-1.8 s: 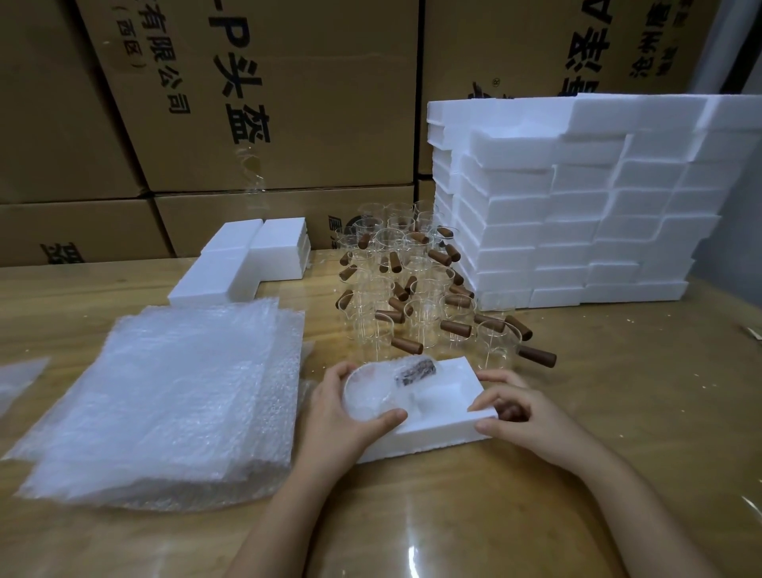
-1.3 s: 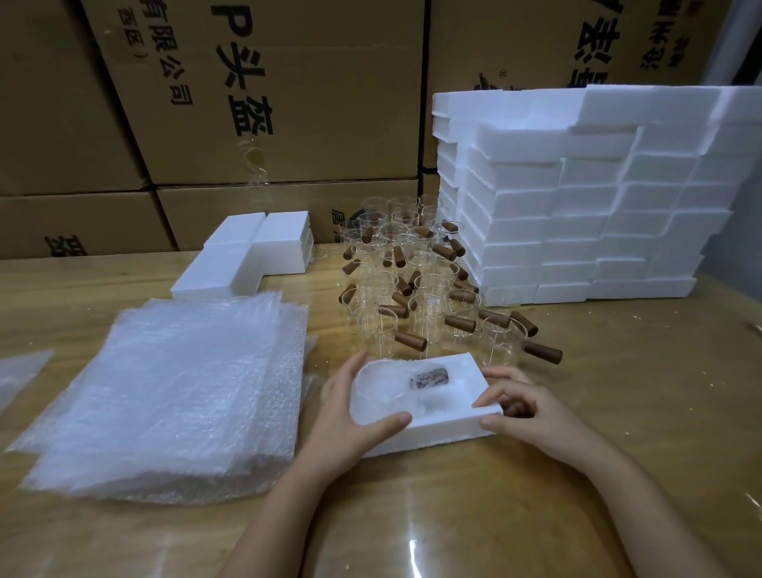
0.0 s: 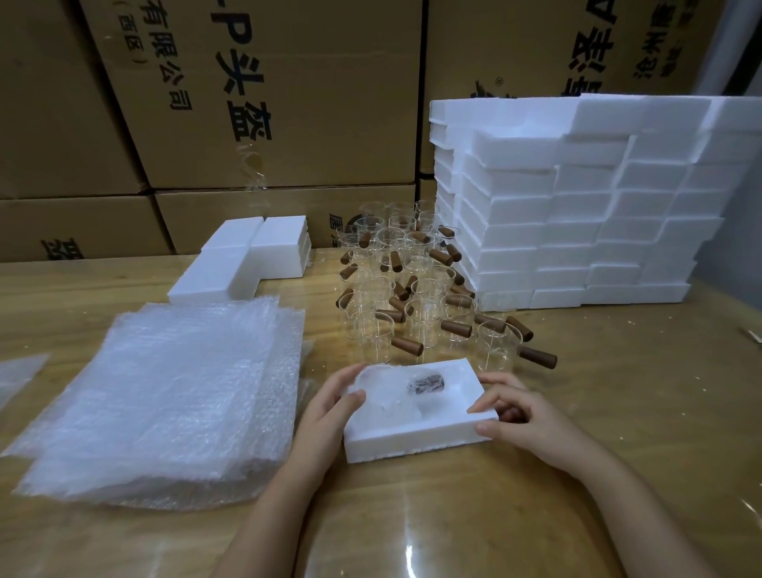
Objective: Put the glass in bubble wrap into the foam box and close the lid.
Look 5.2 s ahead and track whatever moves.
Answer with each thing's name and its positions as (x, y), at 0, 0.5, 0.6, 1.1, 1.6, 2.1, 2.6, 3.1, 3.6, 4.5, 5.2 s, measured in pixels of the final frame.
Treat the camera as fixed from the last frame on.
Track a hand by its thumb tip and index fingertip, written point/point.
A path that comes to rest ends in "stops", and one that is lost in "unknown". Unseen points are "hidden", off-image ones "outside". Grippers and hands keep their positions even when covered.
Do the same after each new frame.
white foam lid: (516, 148) (516, 148) (516, 148) (516, 148) (507, 148) (434, 204) (437, 340) (427, 377) (421, 380) stops
left hand: (368, 392)/(370, 362) (355, 376)/(352, 353) (342, 373)/(346, 354) (334, 371)/(344, 361) (334, 372)/(344, 363) (332, 371)/(340, 359) (336, 364)/(344, 352) (339, 365)/(368, 352) (355, 386)/(336, 348) (352, 383)/(346, 355) (349, 376)/(345, 360)
right hand: (473, 427)/(473, 418) (493, 386)/(481, 389) (516, 366)/(500, 381) (497, 224)/(497, 229) (517, 165)/(516, 122) (477, 230)/(502, 188) (498, 340)/(475, 341) (487, 351)/(468, 354) (491, 360)/(486, 327) (490, 389)/(470, 337) (488, 382)/(471, 340)

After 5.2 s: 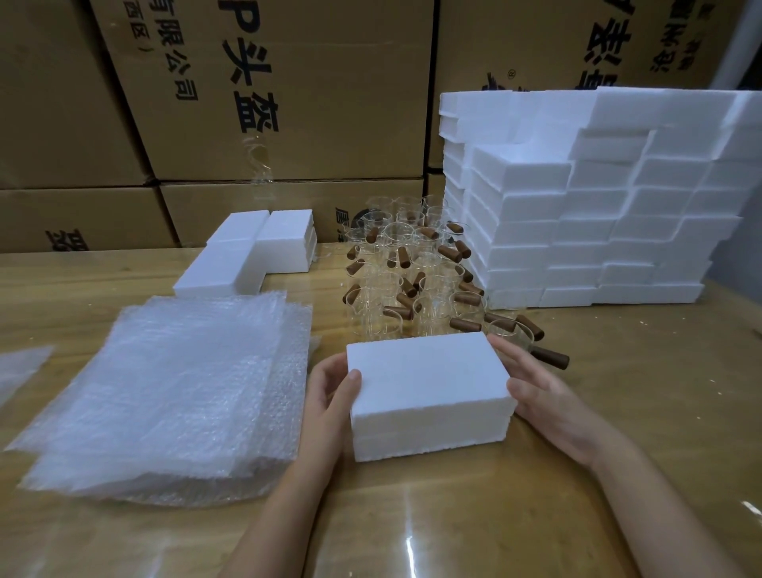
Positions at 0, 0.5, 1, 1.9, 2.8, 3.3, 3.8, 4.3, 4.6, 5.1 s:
left hand: (357, 373)/(353, 358) (364, 370)/(354, 357) (357, 372)/(351, 345) (365, 371)/(351, 345) (385, 427)/(379, 306) (369, 453)/(384, 330) (369, 452)/(381, 329) (371, 456)/(389, 335) (368, 457)/(385, 336) (373, 449)/(385, 334)
right hand: (501, 383)/(482, 339) (498, 379)/(483, 337) (499, 376)/(483, 337) (497, 381)/(481, 337) (521, 351)/(489, 345) (501, 366)/(485, 343) (497, 375)/(482, 348) stops

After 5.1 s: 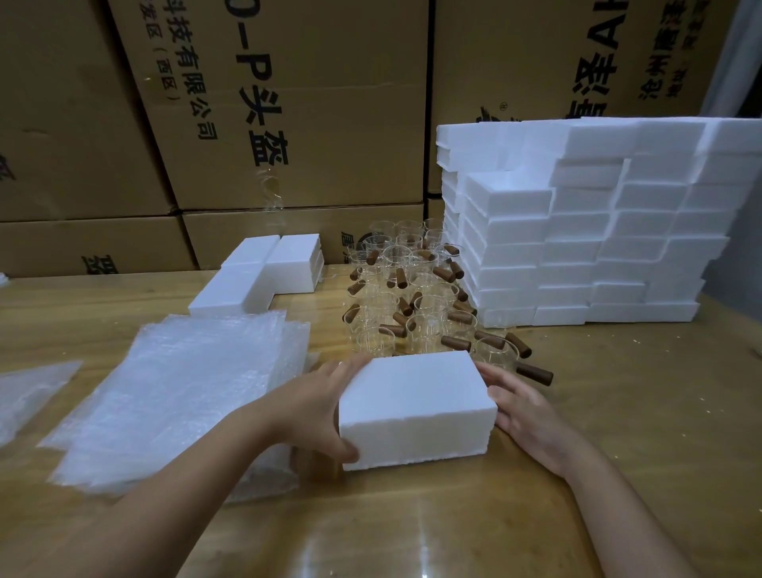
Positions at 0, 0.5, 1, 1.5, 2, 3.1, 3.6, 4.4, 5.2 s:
white foam box base: (418, 447) (378, 314) (313, 288) (297, 311) (298, 313) (294, 319) (280, 325) stops
white foam lid: (417, 392) (363, 264) (300, 263) (286, 286) (284, 284) (280, 284) stops
left hand: (359, 457)/(374, 350) (324, 339)/(307, 245) (312, 307)/(262, 270) (311, 323)/(251, 297) (292, 322)/(309, 268) (285, 320)/(283, 286) (278, 281)/(256, 268) (205, 312)/(201, 325) (274, 323)/(275, 332)
right hand: (479, 391)/(467, 363) (505, 370)/(480, 361) (504, 378)/(476, 370) stops

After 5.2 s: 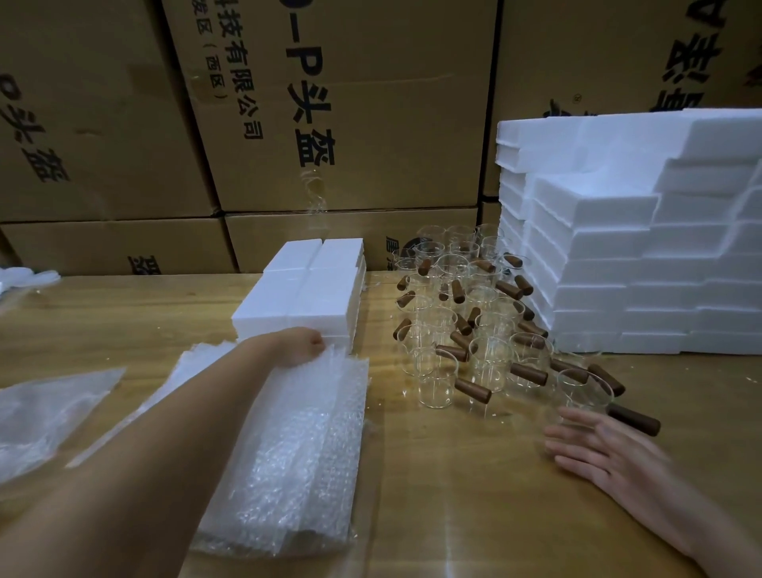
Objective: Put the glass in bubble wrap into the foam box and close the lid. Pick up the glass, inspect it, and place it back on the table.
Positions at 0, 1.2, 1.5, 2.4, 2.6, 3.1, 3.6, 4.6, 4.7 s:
left hand: (321, 339)/(321, 347) (317, 324)/(328, 300) (318, 325)/(328, 300) (483, 449)/(465, 484) (460, 436)/(445, 467) (453, 423)/(445, 450) (440, 409)/(434, 443) (442, 408)/(442, 440) (443, 408)/(442, 441)
right hand: (595, 430)/(556, 414) (595, 430)/(557, 414) (595, 427)/(557, 412) (548, 446)/(537, 446) (547, 450)/(535, 452) (551, 446)/(536, 453) (536, 423)/(525, 433) (501, 297)/(492, 302) (504, 294)/(491, 301)

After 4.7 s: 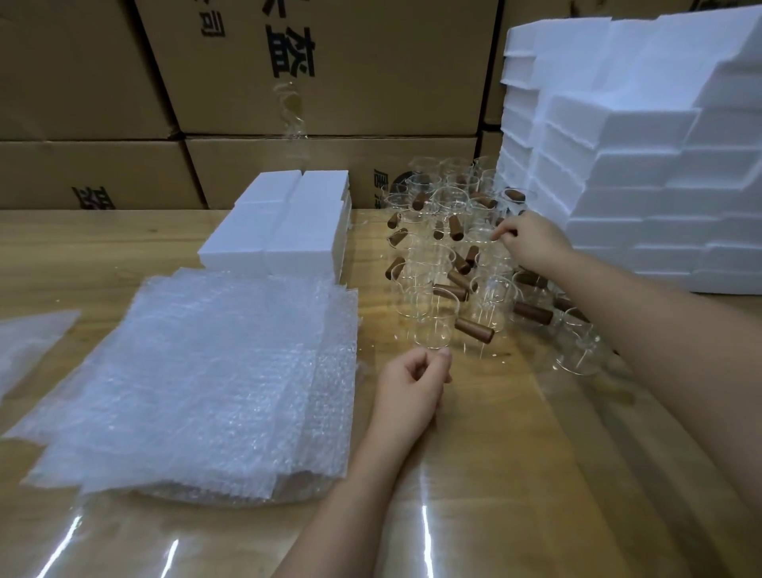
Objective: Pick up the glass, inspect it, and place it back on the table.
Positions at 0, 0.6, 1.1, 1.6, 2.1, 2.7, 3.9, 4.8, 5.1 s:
glass cup with wooden handle: (481, 231) (493, 279) (460, 326) (459, 326) (459, 328) (459, 325) (456, 321) (458, 323) (460, 327)
left hand: (445, 348)/(444, 382) (435, 330)/(444, 328) (453, 347)/(440, 326) (451, 353)/(434, 327) (458, 354)/(435, 338) (474, 351)/(433, 336) (438, 336)/(440, 324) (448, 349)/(430, 338) (467, 359)/(435, 334)
right hand: (508, 230)/(492, 238) (558, 267)/(536, 266) (501, 334)/(503, 322) (487, 345)/(471, 329) (482, 345)/(474, 333) (483, 347)/(476, 334) (484, 341)/(472, 328) (472, 346)/(475, 330) (482, 345)/(483, 327)

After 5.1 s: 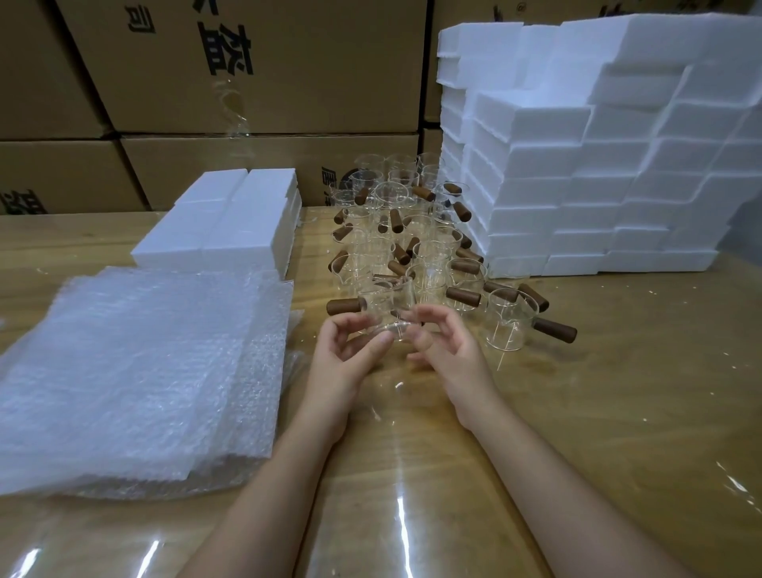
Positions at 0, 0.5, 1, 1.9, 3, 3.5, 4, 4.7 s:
glass cup with wooden handle: (388, 311) (387, 314) (388, 307) (397, 319) (397, 325) (389, 318) (401, 325) (373, 343)
left hand: (391, 339)/(368, 319) (388, 333)/(385, 311) (388, 336)/(373, 310) (389, 335)/(373, 296) (383, 337)/(387, 326) (374, 329)/(384, 327) (385, 339)/(388, 316) (395, 343)/(374, 307)
right hand: (408, 326)/(410, 311) (405, 333)/(400, 309) (418, 326)/(412, 303) (415, 323)/(411, 318) (423, 318)/(415, 331) (390, 357)/(401, 322) (409, 333)/(414, 328) (375, 368)/(393, 323)

